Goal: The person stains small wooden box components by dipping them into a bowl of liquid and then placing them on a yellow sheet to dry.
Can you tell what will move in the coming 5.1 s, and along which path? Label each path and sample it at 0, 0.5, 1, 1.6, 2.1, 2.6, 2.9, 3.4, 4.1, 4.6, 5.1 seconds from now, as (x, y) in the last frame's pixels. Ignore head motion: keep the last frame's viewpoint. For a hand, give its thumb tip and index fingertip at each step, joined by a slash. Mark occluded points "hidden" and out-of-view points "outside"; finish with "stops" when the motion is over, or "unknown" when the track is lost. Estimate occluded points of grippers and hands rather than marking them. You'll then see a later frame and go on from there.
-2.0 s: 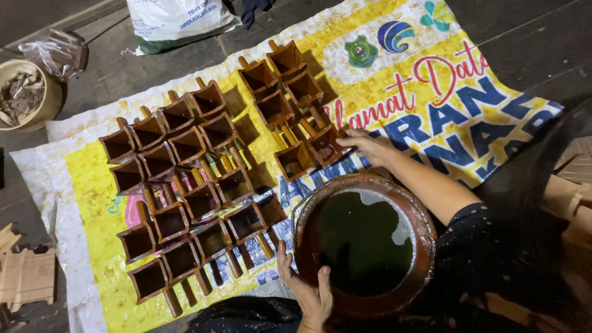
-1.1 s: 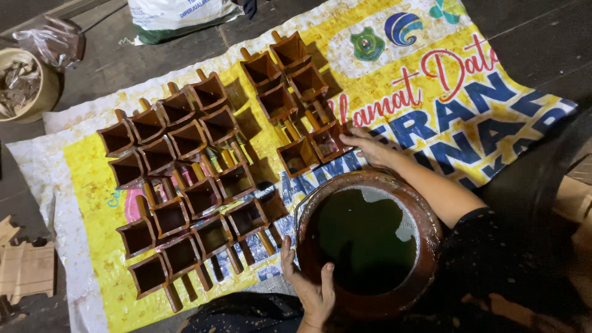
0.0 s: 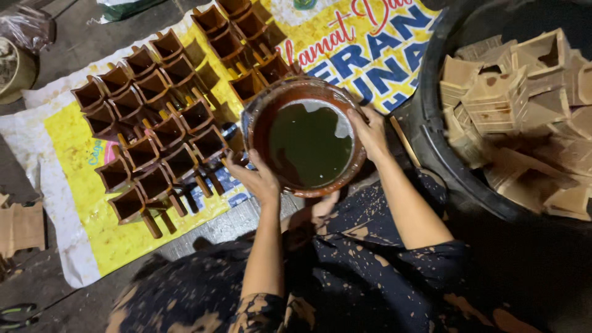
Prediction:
round brown bowl of stain: (307, 137) (304, 133) (307, 140) (322, 183) (317, 193) (317, 192) stops
small flared wooden box: (495, 102) (495, 102) (495, 102) (495, 102) (495, 102) (520, 100) (490, 108) (326, 193) (314, 211) (323, 182) (322, 184)
left hand: (252, 151)/(229, 153) (242, 154)/(242, 155) (249, 151)/(251, 153) (261, 185)/(263, 184) (256, 202)/(255, 197) (259, 199)/(234, 197) (248, 202)/(220, 199) (317, 213)/(310, 177) (323, 223)/(311, 180) (254, 216)/(221, 192) (250, 223)/(229, 210)
right hand: (345, 108)/(348, 106) (350, 104)/(349, 102) (352, 109)/(353, 109) (372, 157)/(375, 155) (371, 180)/(381, 168) (494, 115)/(535, 60) (486, 129)/(514, 89) (332, 213)/(372, 163) (338, 235)/(328, 174) (323, 207)/(324, 166) (320, 205)/(316, 172)

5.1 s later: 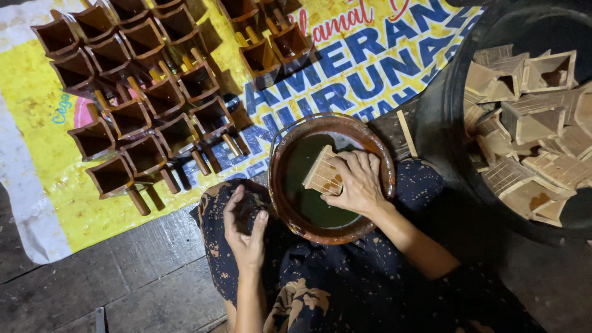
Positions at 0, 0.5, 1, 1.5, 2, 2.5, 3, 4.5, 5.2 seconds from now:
small flared wooden box: (327, 172) (331, 172) (325, 179) (320, 184) (316, 177) (311, 176) (313, 174) (330, 166) (321, 183)
left hand: (264, 210)/(241, 194) (285, 196)/(259, 182) (330, 191)/(300, 160) (324, 191)/(293, 163) (328, 194)/(297, 174) (337, 193)/(309, 170) (336, 192)/(314, 166) (315, 176)/(281, 172) (320, 194)/(297, 179)
right hand: (329, 195)/(330, 162) (339, 189)/(348, 154) (354, 177)/(361, 151) (356, 179)/(357, 151) (400, 168)/(390, 140) (399, 162)/(394, 140) (399, 156)/(392, 138) (362, 154)/(356, 134) (359, 171)/(353, 149)

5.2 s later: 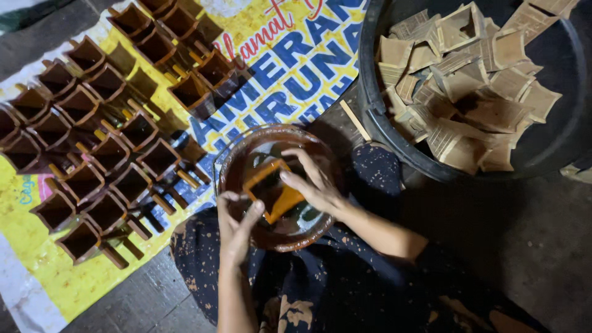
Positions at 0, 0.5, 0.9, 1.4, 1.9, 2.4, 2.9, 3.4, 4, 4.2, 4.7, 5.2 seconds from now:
small flared wooden box: (277, 191) (268, 191) (270, 187) (272, 188) (276, 189) (276, 186) (279, 189) (277, 185) (278, 183) (274, 138) (237, 107) (220, 118)
left hand: (259, 205)/(237, 197) (258, 210)/(232, 195) (261, 211)/(236, 192) (262, 204)/(235, 189) (267, 205)/(243, 193) (273, 207)/(244, 188) (275, 207)/(250, 192) (268, 200)/(248, 193) (269, 203)/(246, 190) (256, 203)/(232, 185) (180, 234)/(169, 227) (191, 226)/(181, 224)
right hand: (285, 175)/(281, 155) (284, 182)/(283, 151) (285, 179)/(284, 147) (280, 173)/(279, 143) (283, 176)/(283, 150) (292, 178)/(293, 148) (290, 175)/(290, 147) (285, 172)/(287, 150) (290, 171)/(286, 151) (294, 121)/(291, 105) (237, 97)/(255, 85) (225, 110)/(239, 100)

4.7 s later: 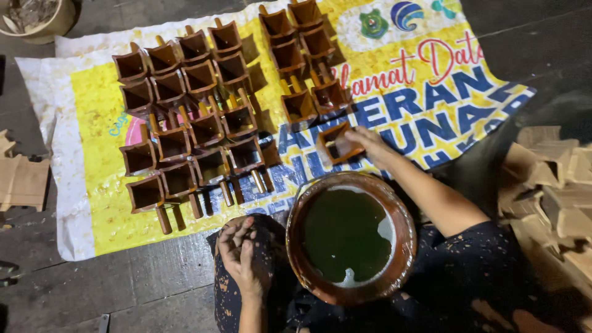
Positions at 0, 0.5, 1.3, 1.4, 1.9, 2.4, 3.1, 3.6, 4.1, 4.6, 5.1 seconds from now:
small flared wooden box: (339, 143) (314, 142) stops
small flared wooden box: hidden hidden hidden hidden (589, 206) (584, 211) (413, 255) (368, 272) (362, 245) (355, 228) (356, 226)
left hand: (248, 242)/(237, 228) (251, 233)/(241, 225) (253, 231)/(245, 223) (255, 233)/(247, 222) unknown
right hand: (345, 134)/(358, 126) (322, 137)/(332, 130) (333, 134)/(335, 131) (353, 133)/(352, 128) (577, 203)/(579, 203) (566, 209)/(572, 213) (399, 261)/(397, 251) (388, 266)/(387, 228) (372, 255)/(381, 223) (342, 248)/(365, 222) (344, 245)/(368, 220)

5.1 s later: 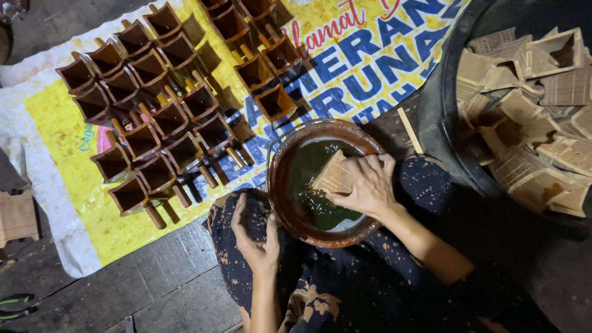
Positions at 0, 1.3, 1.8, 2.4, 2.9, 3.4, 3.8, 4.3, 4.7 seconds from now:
small flared wooden box: (335, 175) (327, 180) (325, 176) (324, 181) (331, 180) (335, 179) (339, 177) (334, 186) (335, 185)
left hand: (270, 216)/(244, 202) (331, 200)/(299, 184) (335, 196)/(310, 174) (327, 198)/(297, 179) (315, 185)/(282, 182) (313, 185)/(281, 182) (322, 195)/(281, 184) (319, 195)/(294, 187) (322, 197)/(299, 190)
right hand: (327, 196)/(345, 167) (381, 168)/(385, 136) (380, 167)/(388, 137) (382, 158)/(382, 140) (350, 174)/(348, 150) (345, 165)/(338, 142) (354, 171)/(340, 135) (342, 170)/(344, 152) (341, 170)/(342, 151)

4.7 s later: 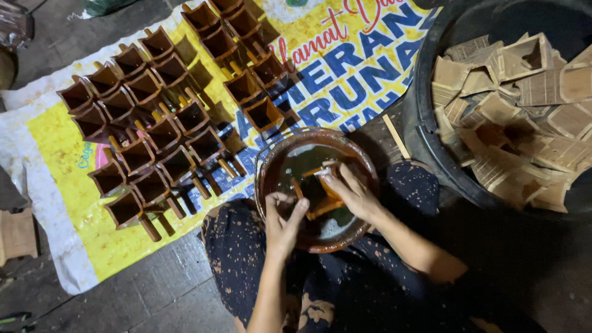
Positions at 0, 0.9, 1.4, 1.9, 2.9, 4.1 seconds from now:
small flared wooden box: (318, 192) (322, 195) (319, 188) (320, 190) (318, 188) (308, 94)
left hand: (306, 205)/(285, 199) (318, 222)/(284, 191) (308, 205)/(286, 190) (320, 218)/(287, 191) (309, 205)/(287, 187) (247, 213)/(220, 202)
right hand: (322, 178)/(325, 160) (339, 199)/(345, 156) (333, 182)/(335, 163) (339, 194)/(341, 154) (332, 178)/(341, 155) (309, 78)/(326, 71)

